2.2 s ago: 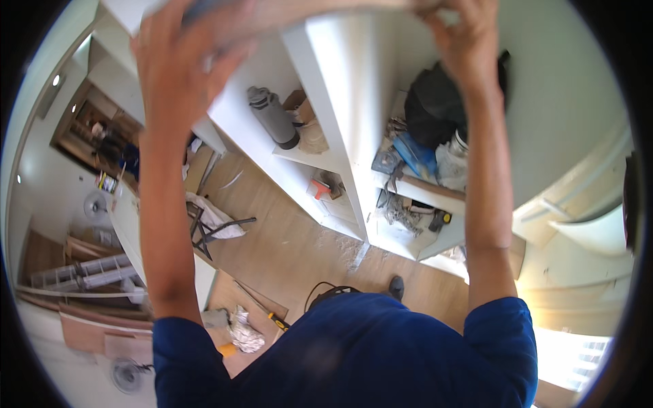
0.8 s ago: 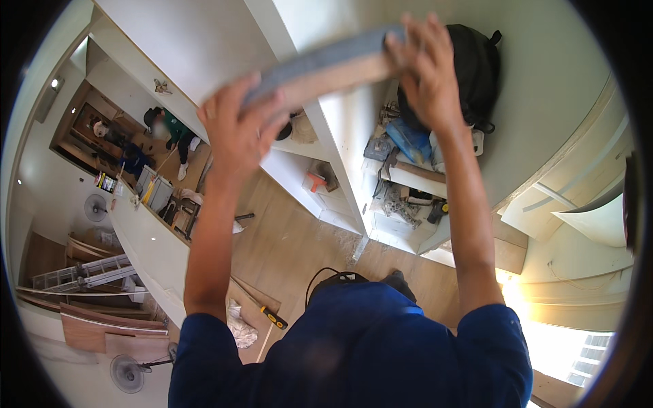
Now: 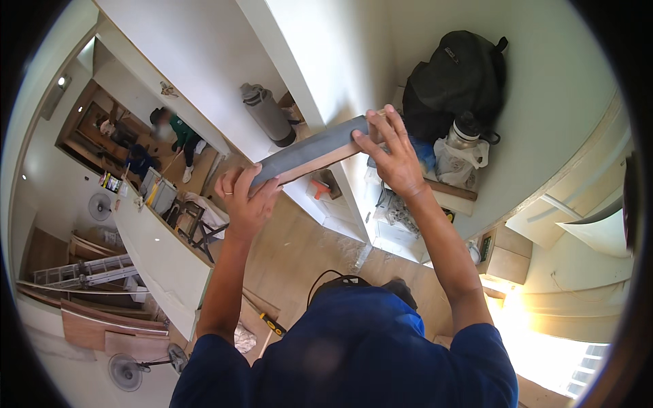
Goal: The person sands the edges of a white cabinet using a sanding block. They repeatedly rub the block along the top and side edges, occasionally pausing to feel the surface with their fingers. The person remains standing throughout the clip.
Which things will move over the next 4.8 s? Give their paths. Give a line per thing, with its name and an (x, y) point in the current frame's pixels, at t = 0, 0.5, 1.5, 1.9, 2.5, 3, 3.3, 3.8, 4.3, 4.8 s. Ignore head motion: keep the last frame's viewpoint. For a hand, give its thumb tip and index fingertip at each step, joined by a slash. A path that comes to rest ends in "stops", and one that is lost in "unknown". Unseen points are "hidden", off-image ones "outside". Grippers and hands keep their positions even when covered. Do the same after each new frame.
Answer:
wooden sanding block with gray sandpaper: (311, 155) (323, 98) (330, 57) (291, 118) (295, 108) outside outside (241, 10) (136, 44) (124, 133)
left hand: (277, 180)/(278, 171) (274, 139)/(279, 124) (275, 107)/(280, 86) (248, 161)/(252, 145) (244, 152)/(246, 132) (216, 38)/outside (176, 86)/(164, 52) (191, 103)/(181, 71) (133, 153)/(106, 139) (146, 214)/(123, 207)
right hand: (383, 142)/(356, 129) (400, 99)/(375, 78) (398, 65)/(384, 38) (367, 106)/(337, 90) (368, 99)/(340, 81) (318, 119)/(335, 73) (276, 127)/(300, 78) (288, 138)/(301, 93) (286, 105)/(292, 58) (265, 19)/outside

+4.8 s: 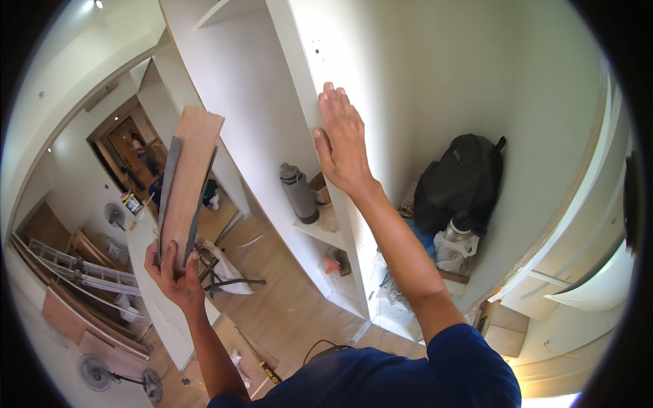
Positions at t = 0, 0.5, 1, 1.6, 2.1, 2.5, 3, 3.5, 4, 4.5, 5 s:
wooden sanding block with gray sandpaper: (186, 184) (229, 195) (297, 219) (326, 216) (346, 210) (345, 140) (332, 148) (346, 172) (339, 177) (331, 207) (335, 200)
left hand: (189, 255)/(173, 243) (226, 263)/(209, 249) (267, 269)/(256, 256) (292, 248)/(295, 239) (307, 242)/(314, 233) (305, 194)/(312, 178) (303, 206)/(305, 186) (319, 216)/(324, 197) (311, 222)/(314, 204) (301, 248)/(301, 232) (305, 244)/(304, 228)
right hand: (319, 131)/(322, 94) (331, 193)/(350, 157) (379, 232)/(399, 209) (371, 177)/(378, 169) (385, 168)/(393, 159) (398, 95)/(400, 92) (376, 94)/(383, 85) (389, 122)/(393, 115) (384, 126)/(389, 120) (364, 158)/(372, 150) (368, 154)/(375, 145)

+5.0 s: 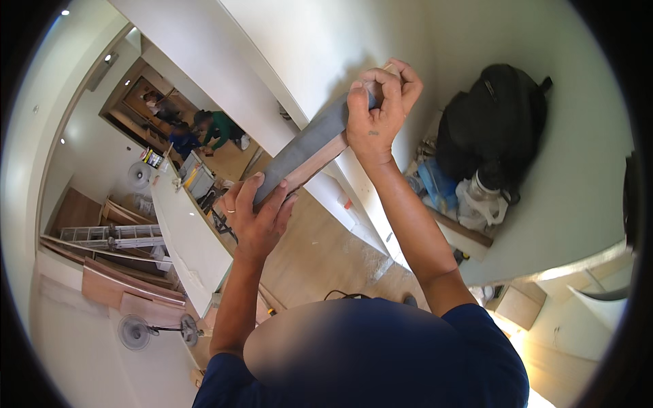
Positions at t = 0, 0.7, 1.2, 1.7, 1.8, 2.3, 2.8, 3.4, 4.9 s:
wooden sanding block with gray sandpaper: (316, 146) (305, 128) (316, 158) (331, 147) (326, 146) (313, 139) (278, 56) (278, 24) (327, 150)
left hand: (290, 197)/(282, 182) (283, 190)/(273, 171) (300, 211)/(292, 200) (304, 197)/(298, 183) (298, 198)/(292, 184) (288, 193)/(280, 179) (255, 136)/(236, 113) (247, 106)/(228, 80) (286, 184)/(283, 171)
right hand: (357, 83)/(366, 71) (343, 58)/(352, 44) (344, 94)/(349, 81) (368, 80)/(376, 64) (363, 85)/(370, 71) (361, 67)/(370, 52) outside outside (399, 96)/(414, 87)

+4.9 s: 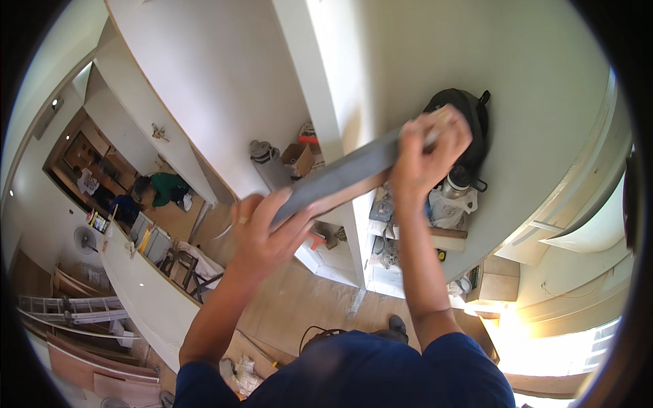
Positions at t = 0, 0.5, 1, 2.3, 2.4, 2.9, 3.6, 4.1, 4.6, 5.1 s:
wooden sanding block with gray sandpaper: (352, 174) (369, 103) (348, 126) (328, 124) (320, 50) (319, 125) (319, 93) (320, 31) (235, 228) (261, 255)
left hand: (302, 218)/(310, 201) (318, 161)/(336, 132) (309, 179)/(326, 152) (287, 191)/(294, 157) (284, 115)/(295, 70) (270, 193)/(274, 162) (262, 150)/(266, 116) (249, 119)/(244, 66) (251, 280)/(246, 265) (254, 309)/(270, 284)
right hand: (409, 123)/(419, 115) (419, 64)/(426, 62) (396, 73)/(405, 67) (362, 64)/(371, 56) (365, 0)/outside (366, 67)/(380, 58) (392, 37)/(409, 32) outside (312, 57)/(347, 10) outside

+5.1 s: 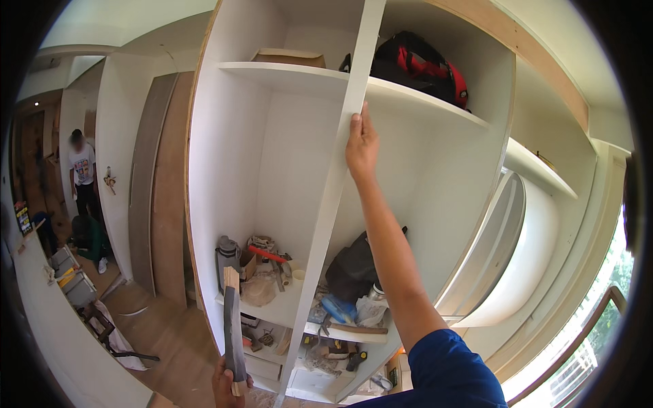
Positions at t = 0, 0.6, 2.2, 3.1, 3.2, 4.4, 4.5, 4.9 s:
wooden sanding block with gray sandpaper: (234, 326) (238, 345) (233, 366) (273, 342) (274, 341) (298, 310) (291, 301) (301, 313)
left hand: (226, 372)/(234, 356) (224, 379)/(240, 370) (225, 395)/(235, 386) (268, 379)/(268, 361) (270, 374)/(270, 357) (302, 327)/(295, 322) (298, 316)/(291, 314) (306, 331)/(296, 323)
right hand: (353, 115)/(364, 104) (336, 180)/(359, 158) (321, 221)/(354, 202) (314, 312)/(326, 291) (316, 306)/(328, 285) (310, 236)/(330, 208) (309, 237)/(330, 209) (320, 240)/(332, 211)

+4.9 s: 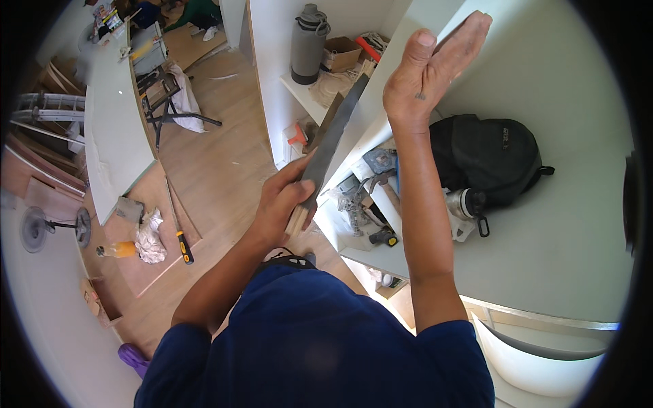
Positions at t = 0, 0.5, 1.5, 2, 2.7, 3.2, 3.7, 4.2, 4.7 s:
wooden sanding block with gray sandpaper: (331, 141) (333, 118) (342, 121) (347, 100) (361, 124) (365, 121) (369, 119) (357, 138) (349, 104)
left hand: (307, 171)/(320, 150) (319, 168)/(332, 136) (341, 163)/(341, 135) (349, 134)/(347, 110) (343, 175)/(342, 134) (344, 181)/(344, 137) (348, 177)/(348, 132) (353, 180)/(349, 146) (333, 153)/(338, 116)
right hand: (417, 35)/(479, 19) (441, 32)/(500, 28) (445, 24)/(493, 16) (432, 28)/(484, 11) (432, 42)/(483, 28) (435, 43)/(485, 25) (438, 42)/(485, 22) (449, 46)/(481, 35) (423, 42)/(476, 30)

